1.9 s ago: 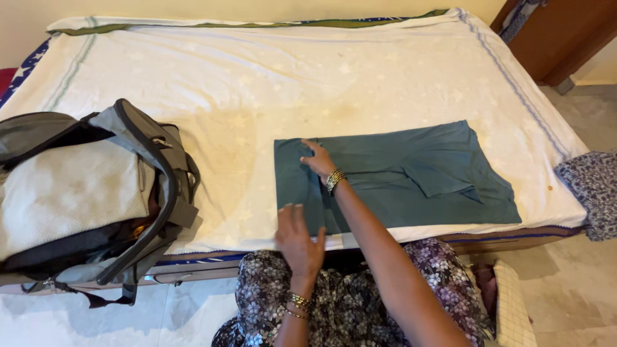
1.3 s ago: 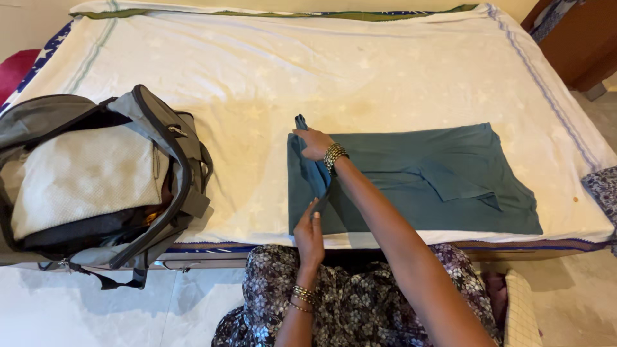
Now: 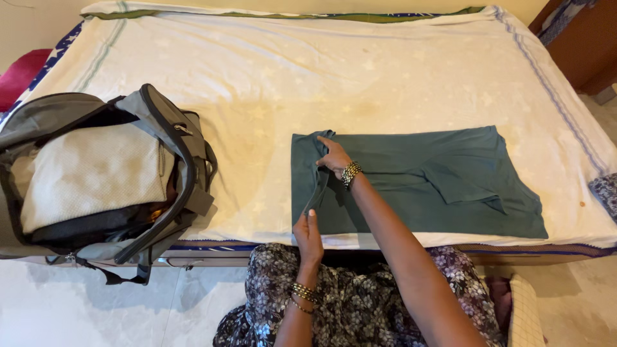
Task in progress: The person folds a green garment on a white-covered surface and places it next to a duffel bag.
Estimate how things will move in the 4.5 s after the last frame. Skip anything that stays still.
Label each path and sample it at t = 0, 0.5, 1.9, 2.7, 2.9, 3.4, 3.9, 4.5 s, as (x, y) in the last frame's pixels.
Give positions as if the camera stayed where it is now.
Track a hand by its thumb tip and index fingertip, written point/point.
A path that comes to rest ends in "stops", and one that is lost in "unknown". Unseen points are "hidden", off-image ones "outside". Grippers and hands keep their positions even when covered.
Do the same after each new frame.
left hand: (311, 210)/(316, 209) (383, 219)/(376, 201) (361, 242)/(353, 217) (378, 241)/(370, 210) (386, 254)/(382, 221) (363, 233)/(369, 223) (321, 208)/(308, 193) (322, 213)/(308, 200)
right hand: (316, 164)/(317, 136) (358, 162)/(353, 132) (311, 174)/(319, 146) (377, 140)/(388, 135) (368, 162)/(383, 145) (367, 184)/(381, 164) (437, 198)/(445, 187) (371, 219)/(383, 195)

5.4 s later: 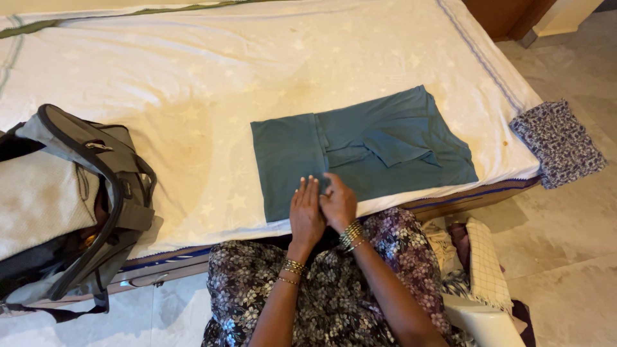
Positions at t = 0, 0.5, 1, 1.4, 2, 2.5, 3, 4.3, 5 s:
teal green t-shirt: (360, 156) (361, 157) (369, 155) (329, 163) (333, 163) (324, 160) (337, 155) (358, 160) (354, 155)
left hand: (320, 202)/(313, 179) (308, 195)/(306, 178) (295, 185)/(291, 174) (196, 226)/(196, 226) (203, 223)/(204, 227) (205, 219)/(196, 214) (241, 204)/(229, 182) (298, 212)/(279, 191) (252, 183)/(233, 172)
right hand: (322, 195)/(325, 175) (323, 135)/(336, 132) (280, 125)/(288, 122) (157, 189)/(157, 166) (214, 171)/(223, 151) (187, 148)/(181, 147) (228, 120)/(226, 124) (244, 157)/(246, 138) (297, 218)/(299, 195)

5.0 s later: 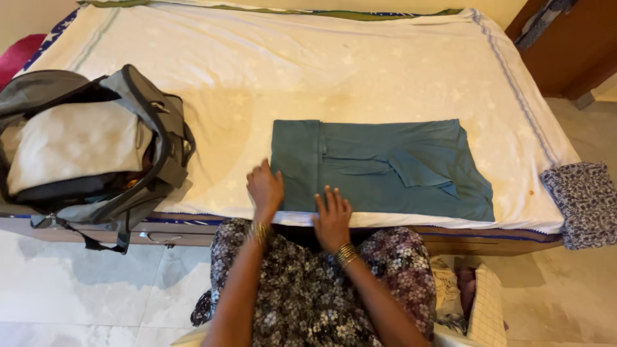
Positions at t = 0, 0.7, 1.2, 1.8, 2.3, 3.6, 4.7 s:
teal green t-shirt: (378, 169) (384, 176) (412, 179) (412, 180) (412, 180) (408, 173) (375, 163)
left hand: (279, 174)/(265, 162) (290, 128)/(293, 111) (395, 141)/(399, 124) (385, 149)/(389, 136) (374, 134)/(372, 115) (404, 202)/(406, 179) (322, 159)/(343, 150)
right hand: (312, 215)/(319, 194) (300, 209)/(299, 202) (372, 218)/(375, 216) (385, 214)/(385, 213) (385, 207)/(403, 205) (485, 212)/(508, 217) (343, 192)/(345, 184)

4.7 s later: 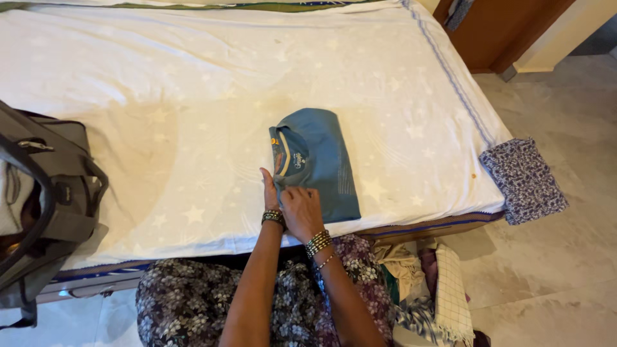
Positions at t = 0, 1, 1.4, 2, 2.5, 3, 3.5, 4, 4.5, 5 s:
teal green t-shirt: (316, 166) (317, 167) (318, 170) (294, 165) (281, 181) (278, 180) (281, 178) stops
left hand: (259, 169)/(282, 155) (278, 136)/(270, 130) (279, 132)/(279, 133) (216, 150)/(211, 137) (205, 227)/(201, 220) (215, 204)/(201, 195) (210, 197)/(206, 191) (231, 195)/(233, 191) (231, 193)/(230, 191) (228, 197)/(221, 190)
right hand: (283, 205)/(283, 197) (290, 232)/(283, 211) (319, 216)/(319, 210) (371, 164)/(370, 162) (357, 215)/(351, 212) (328, 212)/(323, 207) (234, 214)/(243, 198) (242, 192)/(240, 184) (251, 199)/(249, 194) (242, 200)/(243, 185)

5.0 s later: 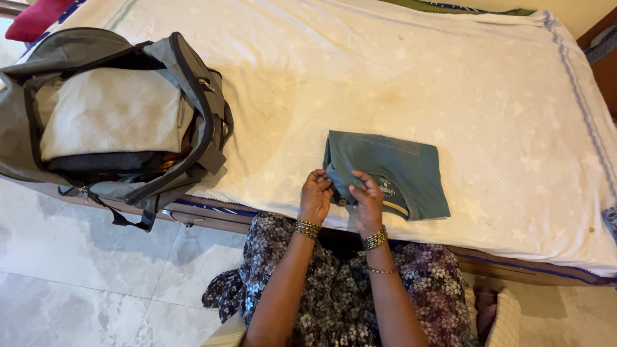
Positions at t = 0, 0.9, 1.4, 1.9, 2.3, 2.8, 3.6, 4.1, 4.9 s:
left hand: (329, 179)/(324, 171) (334, 173)/(329, 154) (335, 165)/(328, 134) (333, 149)/(335, 132) (325, 153)/(323, 137) (320, 195)/(320, 178) (321, 187)/(316, 190) (321, 191)/(317, 177) (322, 198)/(320, 187)
right hand: (349, 186)/(353, 173) (334, 196)/(334, 178) (332, 206)/(337, 182) (337, 204)/(339, 184) (343, 210)/(339, 191) (337, 213)/(334, 198) (341, 176)/(344, 173) (319, 171)/(329, 151) (447, 220)/(451, 216)

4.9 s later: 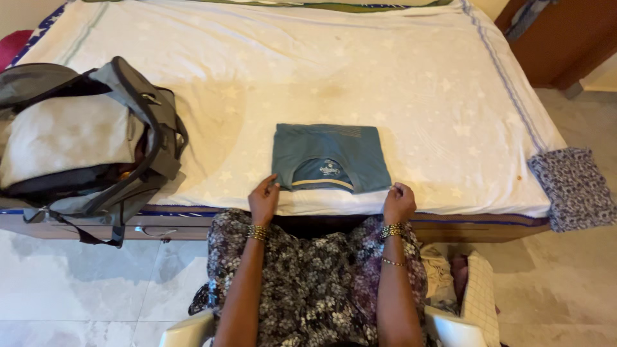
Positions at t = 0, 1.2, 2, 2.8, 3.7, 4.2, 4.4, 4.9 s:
left hand: (276, 184)/(273, 175) (356, 168)/(358, 163) (358, 198)/(362, 185) (287, 180)/(285, 169) (330, 183)/(332, 168) (358, 216)/(367, 191) (354, 207)/(362, 188) (317, 181)/(308, 155)
right hand: (395, 188)/(398, 183) (386, 176)/(390, 167) (383, 174)/(378, 164) (379, 178)/(380, 171) (373, 137)/(381, 143) (373, 129)/(377, 131) (377, 127)/(383, 123) (330, 147)/(329, 131)

